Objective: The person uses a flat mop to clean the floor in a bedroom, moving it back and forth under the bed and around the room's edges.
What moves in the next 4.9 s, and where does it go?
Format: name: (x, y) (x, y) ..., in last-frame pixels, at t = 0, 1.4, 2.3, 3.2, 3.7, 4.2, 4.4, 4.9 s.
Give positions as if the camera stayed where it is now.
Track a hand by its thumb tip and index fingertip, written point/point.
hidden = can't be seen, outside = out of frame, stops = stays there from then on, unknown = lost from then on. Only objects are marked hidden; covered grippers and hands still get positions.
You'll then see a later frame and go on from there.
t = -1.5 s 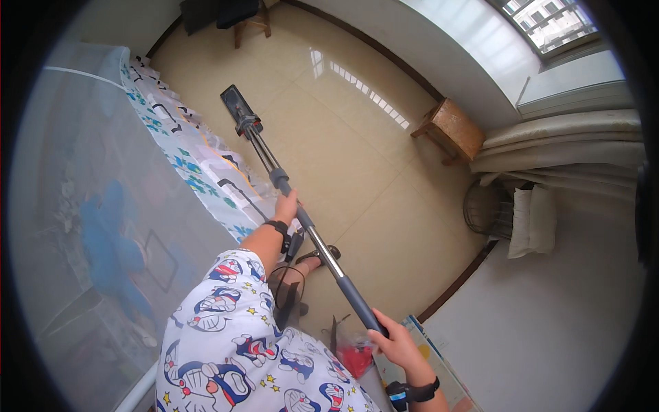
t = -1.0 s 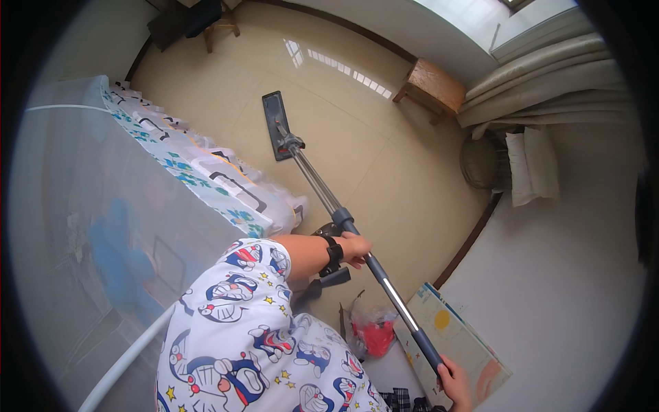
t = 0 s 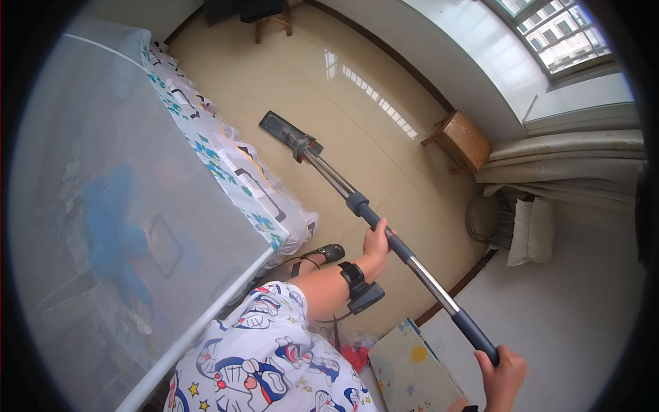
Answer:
gray flat mop with metal handle: (357, 203) (426, 314) (342, 104) (236, 48) (298, 59) (397, 115) (418, 178) (397, 331)
left hand: (378, 218)/(382, 226) (436, 350)/(432, 358) (374, 123)/(380, 129) (257, 66)/(254, 72) (332, 82)/(310, 89) (413, 163)/(394, 145) (419, 226)/(417, 214) (399, 371)/(388, 372)
right hand: (482, 352)/(496, 353) outside (516, 213)/(516, 189) (324, 61)/(321, 68) (439, 101)/(428, 107) (483, 272)/(472, 265) (458, 355)/(452, 350) outside

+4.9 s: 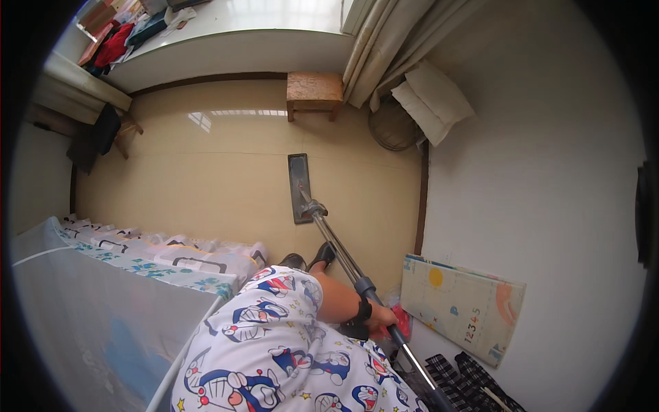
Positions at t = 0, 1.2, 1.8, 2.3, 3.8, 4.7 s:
gray flat mop with metal handle: (364, 286) (336, 369) (368, 347) (393, 301) (337, 398) (332, 388)
left hand: (399, 317)/(393, 323) (328, 400)/(331, 396) (361, 360)/(353, 360) (375, 310)/(366, 311) (338, 405)/(331, 404) (318, 386)/(317, 380)
right hand: outside outside outside outside/(348, 407) outside outside

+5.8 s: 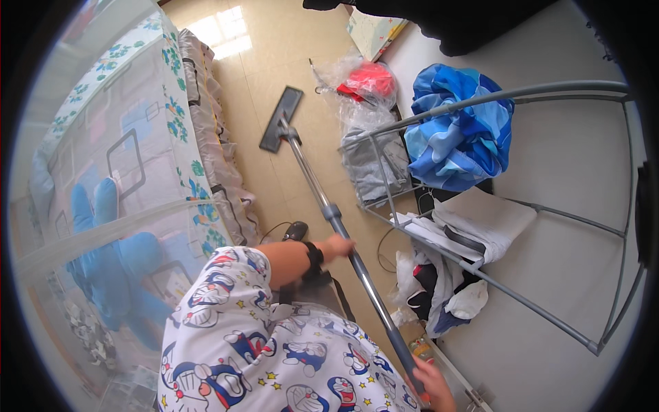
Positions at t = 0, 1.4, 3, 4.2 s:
gray flat mop with metal handle: (332, 212) (387, 349) (379, 345) (258, 137)
left hand: (355, 241)/(349, 251) (400, 361)/(395, 365) (388, 349)/(387, 351) (297, 157)/(273, 150)
right hand: (416, 370)/(410, 358) outside (437, 408)/(435, 398) (349, 254)/(348, 233)

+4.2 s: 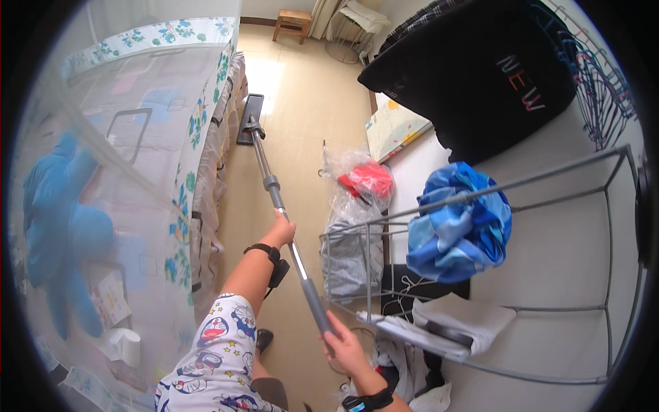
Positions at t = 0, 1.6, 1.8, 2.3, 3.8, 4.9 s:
gray flat mop with metal handle: (271, 183) outside outside outside outside outside
left hand: (293, 223)/(272, 207) outside outside outside outside outside
right hand: (326, 334)/(329, 313) outside unknown

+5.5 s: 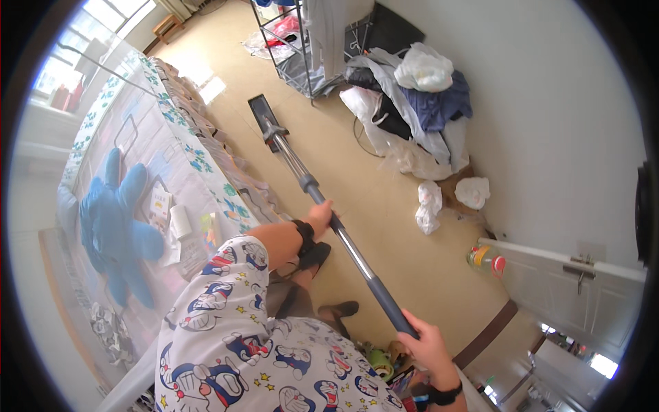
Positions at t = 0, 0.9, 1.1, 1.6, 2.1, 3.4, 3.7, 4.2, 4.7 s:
gray flat mop with metal handle: (308, 183) (283, 134) (299, 163) (354, 235) (367, 194) (380, 313) (387, 347) (401, 334) (357, 235)
left hand: (331, 200)/(331, 208) (305, 175)/(303, 172) (321, 206)/(318, 203) (365, 282)/(360, 276) (378, 244)/(374, 238) (375, 342)/(370, 346) (378, 383)/(374, 380) (408, 360)/(404, 365) (363, 260)/(353, 261)
right hand: (401, 336)/(405, 313) (353, 249)/(347, 242) (378, 292)/(371, 282) (401, 391)/(403, 387) (409, 353)/(404, 343) outside outside outside (386, 391)/(388, 375)

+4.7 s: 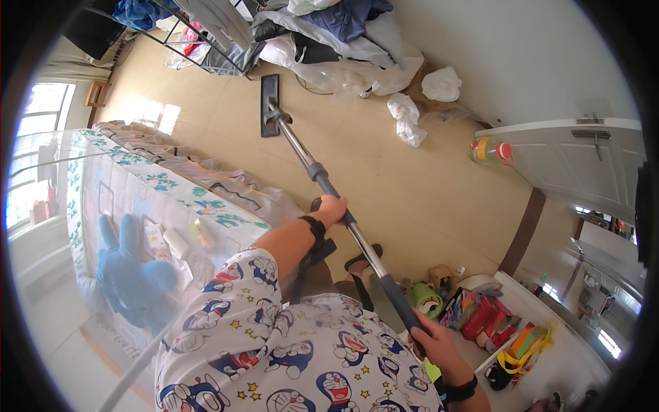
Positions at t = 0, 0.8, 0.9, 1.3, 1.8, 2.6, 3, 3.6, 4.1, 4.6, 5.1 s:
gray flat mop with metal handle: (317, 172) (366, 220) (379, 234) (415, 270) (444, 300) (478, 223) (462, 250) (463, 303) (473, 280) (492, 245) (516, 242)
left hand: (344, 196)/(335, 201) (386, 252)/(383, 263) (401, 266)/(396, 276) (429, 309)/(418, 314) (449, 343)/(437, 351) (453, 260)/(450, 254) (429, 282)/(430, 276) (449, 340)/(439, 342) (461, 312)/(451, 314) (470, 261)/(460, 267) (489, 247)/(482, 254)
right hand: (414, 332)/(413, 311) (446, 365)/(444, 351) (454, 377)/(453, 362) outside/(446, 409) outside (455, 372)/(452, 360) (424, 392)/(422, 380) outside outside (462, 395)/(467, 378) (494, 376)/(498, 360)

